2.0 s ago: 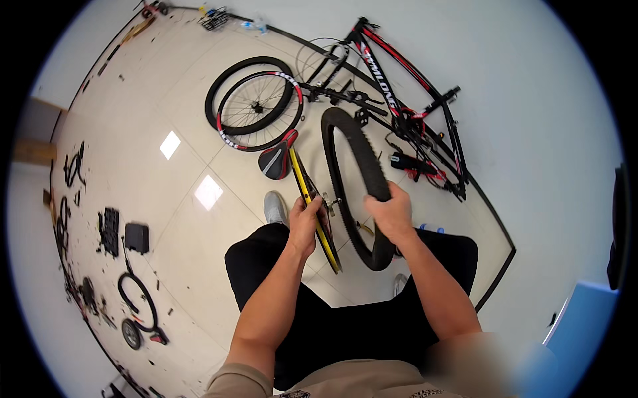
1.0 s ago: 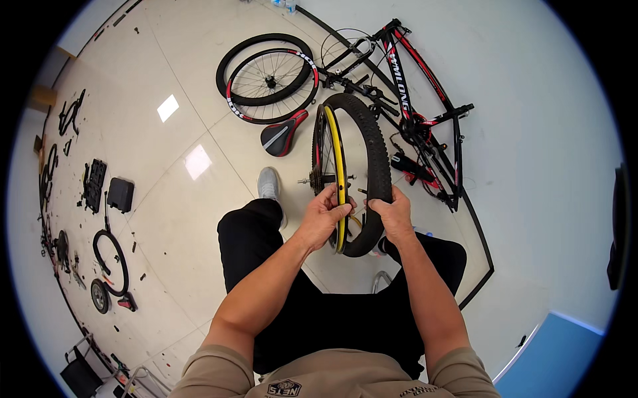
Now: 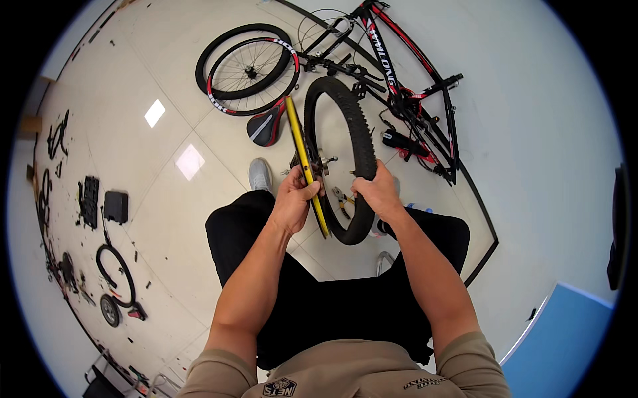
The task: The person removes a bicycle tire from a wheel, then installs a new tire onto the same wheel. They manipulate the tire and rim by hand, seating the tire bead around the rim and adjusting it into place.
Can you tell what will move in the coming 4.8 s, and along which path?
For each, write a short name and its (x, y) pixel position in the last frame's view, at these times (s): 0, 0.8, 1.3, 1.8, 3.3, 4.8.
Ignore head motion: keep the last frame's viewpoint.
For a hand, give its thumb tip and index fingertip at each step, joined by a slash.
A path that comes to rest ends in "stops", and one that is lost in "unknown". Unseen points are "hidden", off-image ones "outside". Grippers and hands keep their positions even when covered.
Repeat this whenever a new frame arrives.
bicycle wheel with yellow rim tape: (308, 167) (311, 168) (310, 167) (313, 166) (302, 150) (309, 173)
black knobby bicycle tire: (341, 161) (340, 166) (339, 164) (336, 166) (310, 165) (310, 172)
left hand: (320, 182)/(318, 167) (328, 181)/(324, 173) (328, 178)/(324, 173) (336, 183)/(330, 174) (323, 193)/(277, 163) (305, 214)/(283, 174)
right hand: (356, 181)/(359, 169) (354, 197)/(349, 186) (359, 191)/(352, 179) (349, 198)/(345, 185) (319, 200)/(311, 192) (354, 190)/(348, 182)

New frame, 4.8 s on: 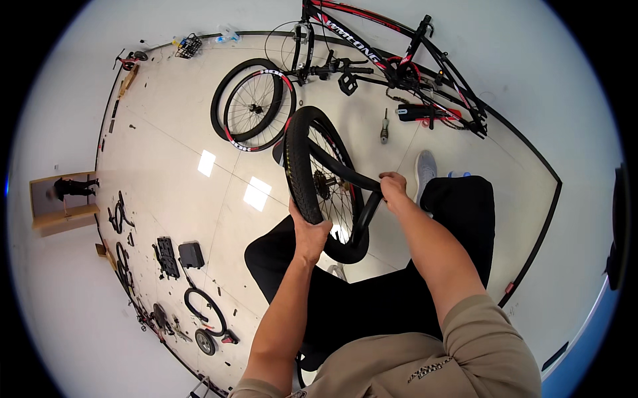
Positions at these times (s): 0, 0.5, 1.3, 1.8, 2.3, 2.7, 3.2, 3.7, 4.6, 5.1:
bicycle wheel with yellow rim tape: (321, 185) (321, 184) (321, 180) (301, 176) (286, 181) (295, 188) (310, 181) (307, 170) (307, 190) (342, 196)
black knobby bicycle tire: (321, 184) (324, 184) (324, 180) (355, 168) (340, 169) (322, 169) (350, 189) (345, 173) (345, 198) (389, 248)
black inner tube: (357, 187) (358, 186) (377, 184) (364, 167) (333, 205) (373, 148) (208, 103) (337, 74) (385, 192) hidden
left hand: (329, 224)/(300, 194) (324, 219)/(296, 201) (304, 199)/(297, 190) (336, 193)/(328, 190) (320, 181)/(317, 182) (295, 190)/(290, 185) (338, 203)/(329, 195) (339, 194)/(328, 186) (352, 208)/(339, 201) (354, 205)/(361, 194)
right hand: (385, 180)/(378, 174) (352, 174)/(362, 174) (382, 189)/(386, 189) (338, 211)/(352, 210) (309, 268)/(316, 265) (402, 96)/(386, 112) (196, 115)/(208, 125) outside (369, 198)/(372, 188) (370, 230)/(372, 199)

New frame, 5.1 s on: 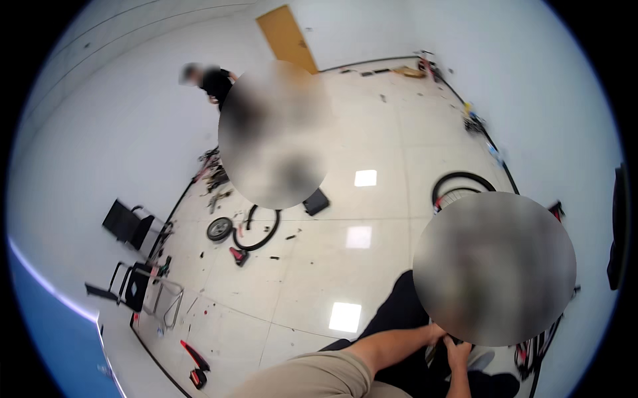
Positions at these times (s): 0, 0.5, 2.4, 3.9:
bicycle wheel with yellow rim tape: (454, 307) (456, 331) (445, 298) (445, 298)
black knobby bicycle tire: (439, 358) (468, 328) (476, 294) (493, 273)
left hand: (463, 315)/(463, 316) (463, 319)/(456, 316) (373, 284)/(364, 269) (420, 290)/(417, 269)
right hand: (444, 337)/(463, 325) (440, 331)/(452, 321) (459, 322)/(462, 327) (475, 306)/(483, 316)

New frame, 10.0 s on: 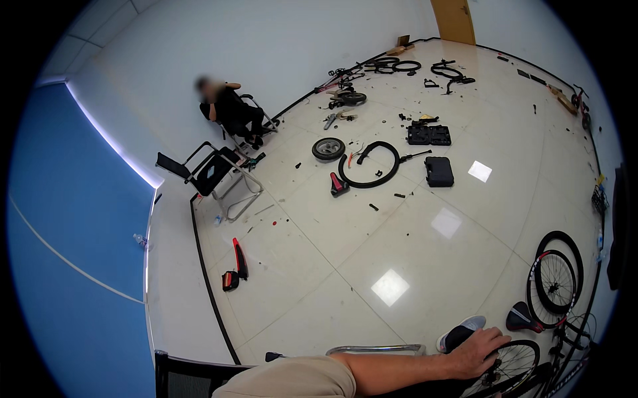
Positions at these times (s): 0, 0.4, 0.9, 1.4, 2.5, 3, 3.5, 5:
left hand: (494, 355)/(508, 336) (493, 356)/(508, 337) (492, 355)/(508, 337) (486, 353)/(509, 335) (523, 380)/(548, 354) outside/(561, 373) (492, 370)/(512, 343) (536, 199)/(532, 144)

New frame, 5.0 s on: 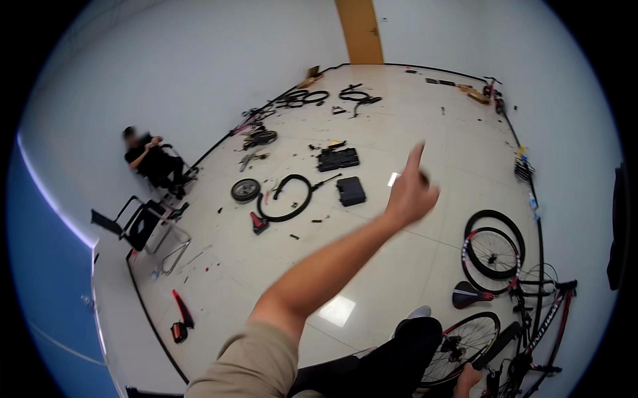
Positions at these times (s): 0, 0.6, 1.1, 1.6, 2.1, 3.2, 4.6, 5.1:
black knobby bicycle tire: (495, 348) (508, 338) (506, 339) (502, 344) (502, 344) (504, 343) (465, 369) (463, 360)
black inner tube: (499, 371) hidden hidden hidden hidden hidden (464, 381) (464, 374)
left hand: (428, 190)/(414, 144) (458, 113)/(438, 72) (429, 314)/(430, 291) (386, 315)/(397, 311) (356, 326)/(377, 319) (393, 301)/(413, 294) (435, 347)/(445, 328) (461, 359)/(455, 355)
right hand: (466, 365)/(468, 365) (469, 359)/(468, 369) (473, 360)/(474, 367) (472, 363)/(478, 373) (474, 360)/(480, 369) (472, 361)/(475, 369) (447, 374)/(450, 375) (430, 369)/(441, 369)

